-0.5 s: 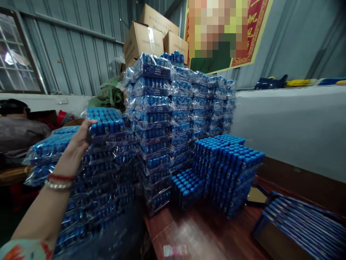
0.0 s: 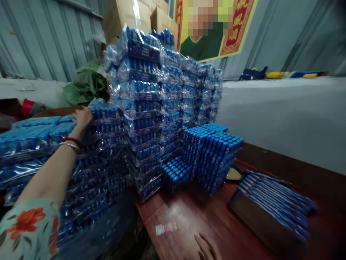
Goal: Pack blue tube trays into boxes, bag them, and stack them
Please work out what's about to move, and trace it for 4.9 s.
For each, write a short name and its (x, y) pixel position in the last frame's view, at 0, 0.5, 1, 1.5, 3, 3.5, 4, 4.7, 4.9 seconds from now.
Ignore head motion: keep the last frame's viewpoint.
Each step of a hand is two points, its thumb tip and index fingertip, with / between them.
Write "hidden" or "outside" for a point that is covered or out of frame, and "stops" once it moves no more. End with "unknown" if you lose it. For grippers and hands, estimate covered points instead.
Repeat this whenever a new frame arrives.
tray of blue tubes: (176, 171) (176, 171) (179, 171) (180, 173) outside outside outside stops
blue printed cardboard display box: (266, 219) (266, 219) (270, 221) (276, 237) outside outside outside stops
left hand: (87, 110)/(91, 113) (172, 195)/(176, 182) (183, 161)/(176, 157) (184, 162)/(176, 159) outside/(226, 238) (248, 259)/(249, 239) (236, 252)/(236, 239) outside outside

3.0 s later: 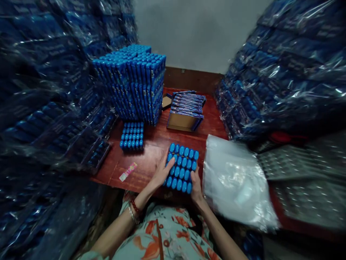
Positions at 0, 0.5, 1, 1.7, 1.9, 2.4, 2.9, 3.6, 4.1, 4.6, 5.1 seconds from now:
tray of blue tubes: (181, 168) (184, 174) (191, 170) stops
blue printed cardboard display box: (180, 176) (178, 183) stops
clear plastic bag: hidden hidden (236, 175) (229, 174) (230, 172) (232, 174) (206, 153) (180, 150) (170, 145) (173, 148) (172, 174)
left hand: (173, 158)/(169, 147) (181, 150)/(180, 139) (174, 152)/(174, 144) (209, 170)/(228, 163) (221, 166)/(221, 167) (206, 154)/(210, 157) (178, 125)/(183, 127) (159, 160)/(160, 165) (155, 165)/(155, 166) (158, 160)/(158, 162) (145, 206)/(153, 206)
right hand: (191, 173)/(193, 160) (189, 154)/(191, 142) (212, 180)/(215, 175) (225, 161)/(223, 169) (237, 164)/(230, 161) (224, 158)/(221, 158) (231, 144)/(226, 144) (187, 163)/(183, 164) (184, 163)/(183, 160) (187, 164)/(185, 161) (197, 211)/(187, 204)

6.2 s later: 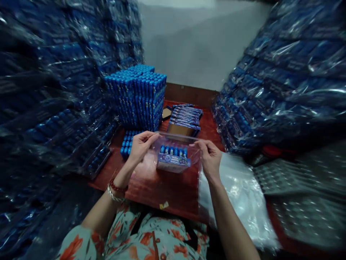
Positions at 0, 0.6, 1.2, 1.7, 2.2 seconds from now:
tray of blue tubes: (174, 152) (169, 148) (167, 149) (167, 146) (166, 151)
blue printed cardboard display box: (174, 162) (169, 162) (169, 162) (167, 159) (171, 162)
clear plastic bag: (175, 152) (171, 146) (170, 149) (174, 145) (171, 157)
left hand: (158, 135)/(160, 137) (158, 122)/(166, 128) (161, 126)/(167, 132) (154, 122)/(164, 129) (170, 174)/(177, 173)
right hand: (200, 141)/(194, 143) (188, 126)/(187, 120) (192, 108)/(186, 110) (197, 173)/(186, 158) (181, 157)/(176, 144)

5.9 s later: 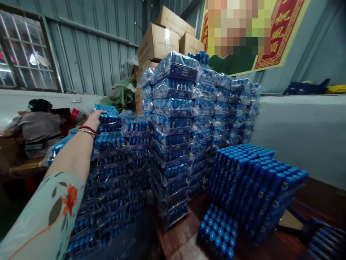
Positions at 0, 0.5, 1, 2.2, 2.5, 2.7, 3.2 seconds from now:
tray of blue tubes: (218, 230) (218, 230) (216, 227) outside stops

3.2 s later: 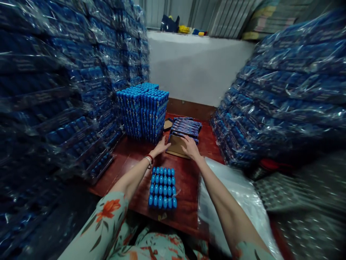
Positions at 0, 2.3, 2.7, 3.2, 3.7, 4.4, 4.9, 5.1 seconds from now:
tray of blue tubes: (163, 188) (168, 161) (169, 167) (164, 187) stops
blue printed cardboard display box: (178, 146) (168, 171) (167, 177) (163, 199) stops
clear plastic bag: hidden hidden hidden (231, 202) (219, 193) (188, 169) (172, 148) (171, 158)
right hand: (182, 145)/(181, 137) (174, 158)/(179, 152) (171, 159)/(175, 151) (214, 208)/(215, 210) (213, 191)/(211, 196) (194, 161)/(193, 158) (179, 162)/(177, 163) (176, 174)/(173, 175)

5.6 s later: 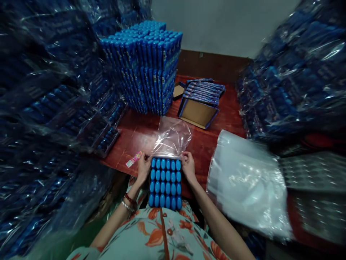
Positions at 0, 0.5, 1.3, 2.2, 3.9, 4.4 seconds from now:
tray of blue tubes: (165, 183) (165, 183) (165, 183) (171, 133) (163, 131) (163, 131)
blue printed cardboard display box: (165, 190) (165, 190) (165, 190) (171, 145) (162, 145) (167, 141)
clear plastic bag: (171, 139) (177, 141) (169, 168) (172, 130) (165, 129) (168, 134)
left hand: (151, 154)/(150, 157) (152, 155)/(151, 153) (144, 205)/(143, 206) (154, 119)/(151, 109) (137, 107)/(146, 110) (160, 147)/(168, 148)
right hand: (182, 154)/(182, 153) (182, 159)/(184, 152) (187, 213)/(182, 210) (204, 112)/(200, 117) unknown

